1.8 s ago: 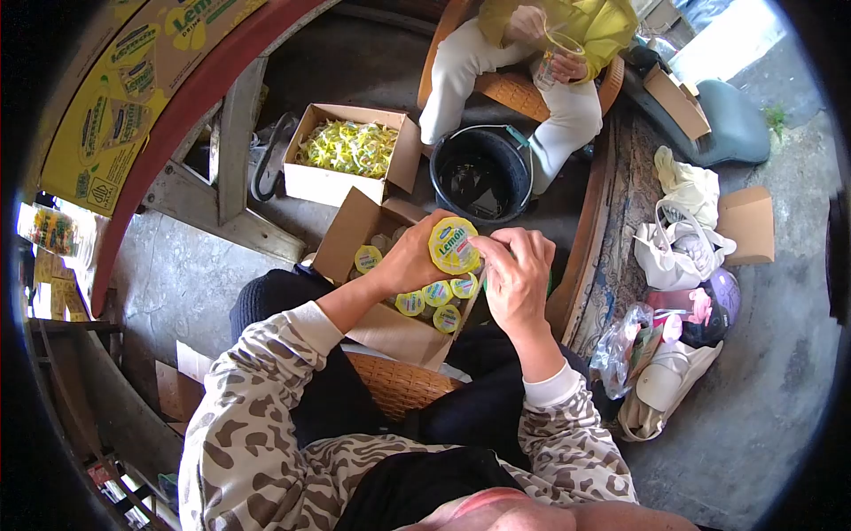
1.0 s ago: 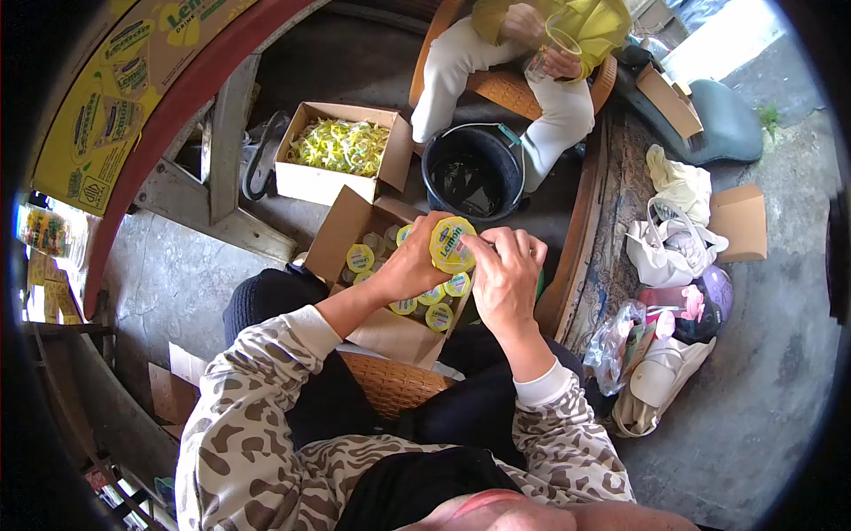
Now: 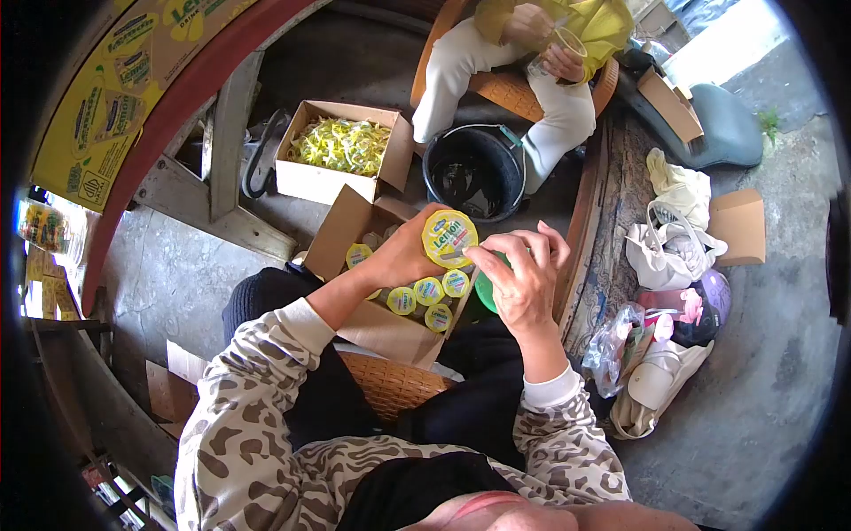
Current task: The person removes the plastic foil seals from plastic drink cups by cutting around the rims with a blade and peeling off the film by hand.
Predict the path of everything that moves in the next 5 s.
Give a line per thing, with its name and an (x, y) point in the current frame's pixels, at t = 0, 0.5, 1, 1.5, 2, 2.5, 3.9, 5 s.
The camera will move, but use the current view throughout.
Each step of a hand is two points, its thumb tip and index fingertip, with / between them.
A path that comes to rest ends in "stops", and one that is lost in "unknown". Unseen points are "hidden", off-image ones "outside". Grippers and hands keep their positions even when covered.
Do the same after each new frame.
clear plastic lemon drink cup with yellow rim: (449, 239) (449, 245) (451, 245) (453, 245) (453, 227) (450, 186) stops
small metal cutter blade: (464, 252) (454, 251) (453, 248) (473, 239) (511, 218) (530, 215) stops
left hand: (455, 270)/(455, 218) (456, 278)/(458, 224) (456, 279)/(460, 225) (458, 278)/(461, 225) (461, 256)/(459, 214) (460, 200)/(451, 181) (439, 200)/(443, 175) (450, 181)/(443, 172)
right hand: (483, 261)/(470, 252) (470, 263)/(461, 251) (474, 257)/(465, 246) (493, 247)/(486, 236) (533, 228)/(526, 220) (543, 225)/(541, 221) (538, 221)/(537, 219) (535, 221)/(535, 218)

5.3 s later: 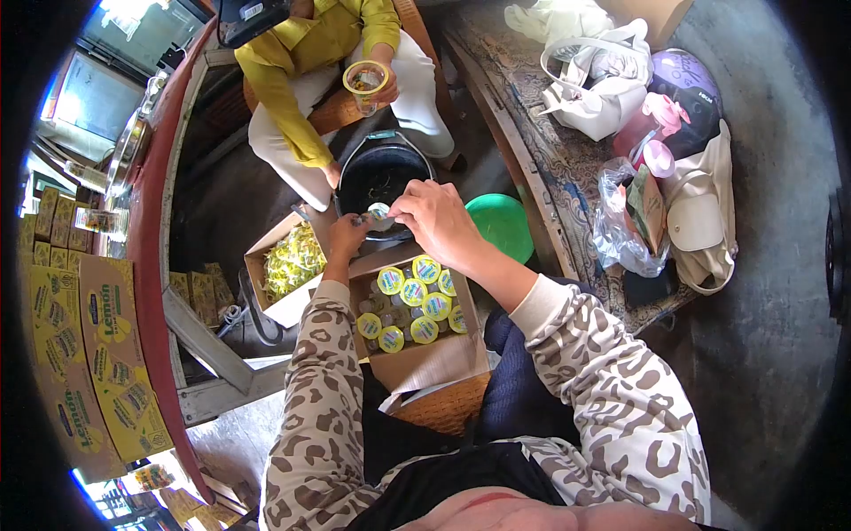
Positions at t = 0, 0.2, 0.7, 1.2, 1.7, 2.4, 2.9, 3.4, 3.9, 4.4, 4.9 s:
clear plastic lemon drink cup with yellow rim: (376, 218) (378, 219) (378, 222) (370, 214) (378, 223) (380, 227) (376, 227) (332, 224) (330, 256) (326, 284) (323, 279)
small metal cutter blade: (386, 216) (386, 216) (385, 217) (384, 217) (385, 218) (385, 217) (385, 220) (374, 198) (350, 252) (343, 274) (340, 284)
left hand: (368, 221)/(357, 219) (372, 224)/(360, 218) (373, 233)/(363, 220) (367, 228)/(360, 210) (378, 236)/(366, 224) (365, 238)/(368, 225) (369, 245)/(367, 223) (336, 256)/(322, 240) (354, 292)/(333, 261) (347, 295)/(319, 272) (340, 288)/(306, 271)
right hand: (401, 217)/(396, 216) (402, 216)/(397, 216) (402, 217)/(398, 217) (399, 221)/(396, 219) (401, 220)/(396, 219) (400, 220)/(397, 219) (400, 220)/(396, 218) (395, 201)/(394, 199) (372, 248)/(361, 249) (366, 272)/(350, 272) (365, 280)/(348, 279)

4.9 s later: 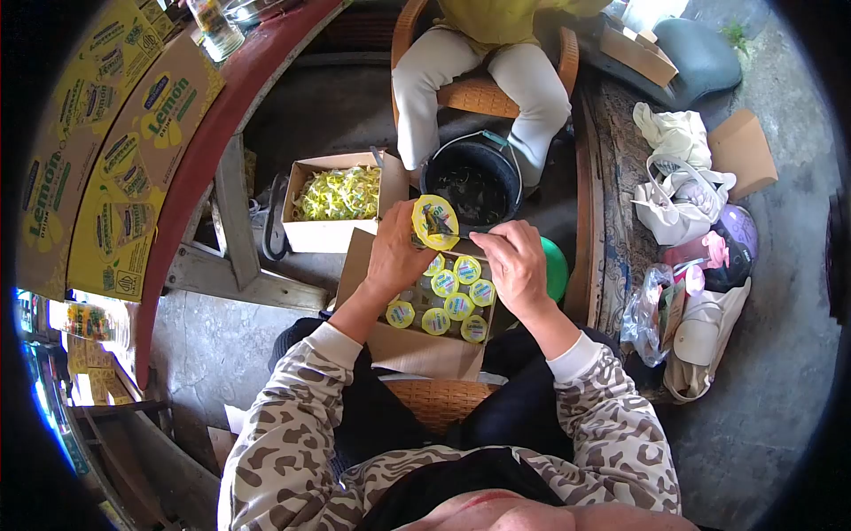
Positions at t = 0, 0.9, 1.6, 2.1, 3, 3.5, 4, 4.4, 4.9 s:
clear plastic lemon drink cup with yellow rim: (432, 224) (431, 233) (432, 233) (433, 239) (427, 236) (425, 233) (423, 233) (434, 242) (433, 249)
small metal cutter blade: (463, 238) (453, 243) (461, 243) (459, 250) (455, 249) (459, 243) (451, 246) (458, 252) (458, 255)
left hand: (441, 241)/(423, 208) (438, 255)/(428, 223) (436, 251)/(426, 221) (436, 259)/(431, 224) (433, 258)/(427, 230) (429, 253)/(422, 225) (428, 253)/(422, 225) (438, 263)/(436, 235) (438, 277)/(441, 254)
right hand: (485, 247)/(477, 237) (476, 254)/(473, 243) (482, 253)/(475, 244) (478, 265)/(472, 252) (474, 265)/(469, 249) (482, 256)/(477, 249) (478, 264)/(472, 250) (473, 270)/(466, 255) (471, 271)/(465, 257)

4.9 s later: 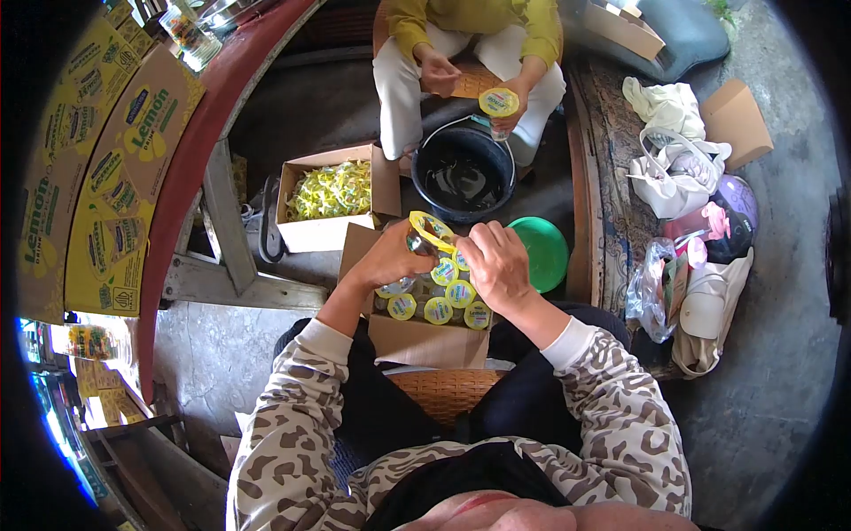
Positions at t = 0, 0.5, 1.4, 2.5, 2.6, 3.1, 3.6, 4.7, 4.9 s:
left hand: (434, 265)/(436, 241) (435, 266)/(437, 243) (442, 259)/(442, 227) (436, 250)/(434, 214) (440, 245)/(433, 209) (441, 249)/(437, 225) (442, 255)/(441, 226) (434, 248)/(427, 221) (435, 251)/(430, 227)
right hand: (467, 256)/(459, 242) (471, 247)/(465, 240) (472, 251)/(466, 237) (480, 237)/(474, 230) (477, 240)/(470, 230) (468, 248)/(465, 236) (476, 236)/(472, 233) (466, 253)/(464, 244) (464, 254)/(463, 248)

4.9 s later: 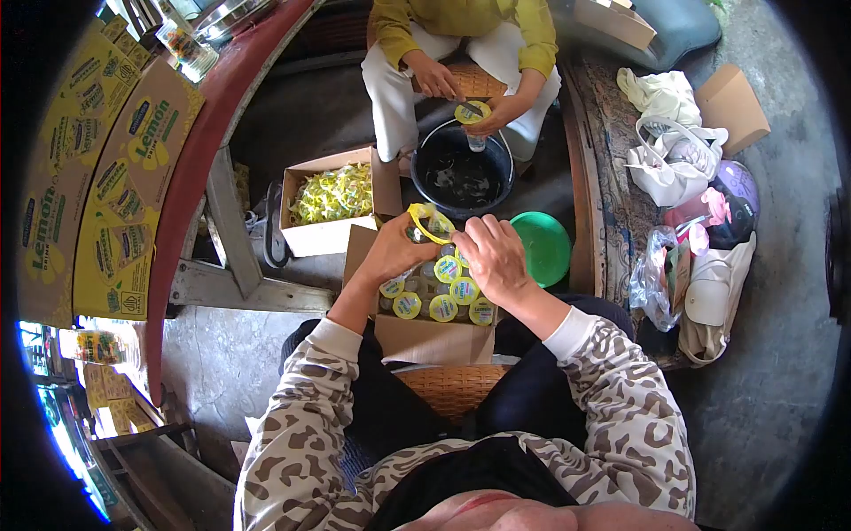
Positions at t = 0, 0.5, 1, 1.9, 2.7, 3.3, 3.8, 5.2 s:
clear plastic lemon drink cup with yellow rim: (427, 226) (416, 224) (421, 220) (424, 227) (419, 231) (430, 222) (426, 231) (430, 248)
left hand: (435, 246)/(430, 223) (427, 246)/(427, 223) (432, 245)/(427, 215) (445, 248)/(433, 216) (437, 249)/(433, 226) (438, 248)/(428, 213) (447, 255)/(441, 227) (446, 274)/(443, 236)
right hand: (464, 248)/(462, 242) (473, 245)/(466, 232) (470, 232)/(471, 226) (464, 251)/(457, 240) (471, 250)/(463, 238) (477, 231)/(473, 229) (469, 247)/(460, 237) (465, 255)/(456, 246)

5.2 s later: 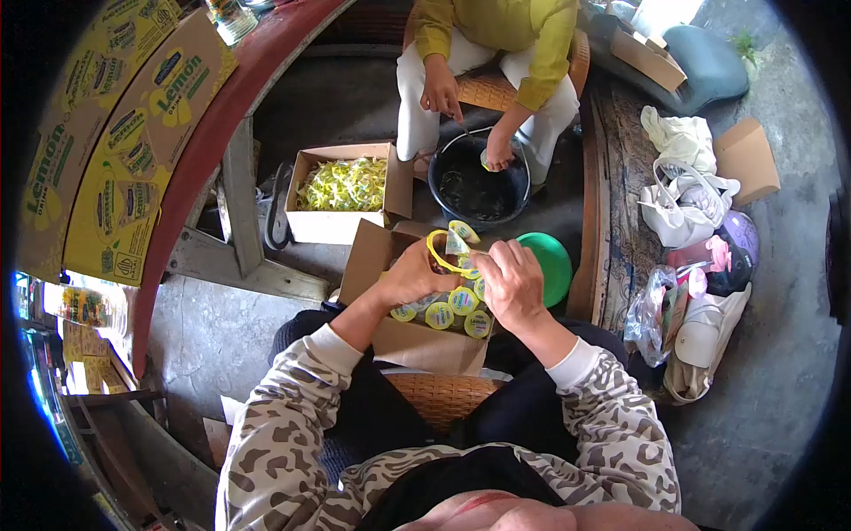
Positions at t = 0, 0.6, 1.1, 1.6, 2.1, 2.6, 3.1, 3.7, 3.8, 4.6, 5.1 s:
clear plastic lemon drink cup with yellow rim: (448, 256) (437, 251) (439, 250) (442, 247) (442, 251) (441, 253) (445, 234) (447, 247) (448, 245) (451, 239) hidden
small metal cutter blade: (467, 258) (465, 257) (467, 250) (473, 246) (471, 254) (470, 253) (480, 238) (473, 246) (477, 237) (498, 221) (511, 210)
left hand: (462, 284)/(462, 246) (452, 275)/(453, 242) (455, 276)/(462, 245) (454, 268)/(458, 240) (452, 272)/(466, 245) (456, 274)/(462, 247) (454, 257)/(451, 225) (459, 275)/(459, 244) (457, 273)/(458, 240) (463, 264)/(458, 227) (462, 320)/(476, 305)
right hand: (483, 268)/(476, 259) (484, 267)/(481, 258) (490, 261)/(484, 256) (493, 258)/(487, 251) (488, 264)/(482, 257) (488, 267)/(483, 260) (498, 249)/(495, 246) (489, 255)/(486, 246) (490, 249)/(490, 243) unknown

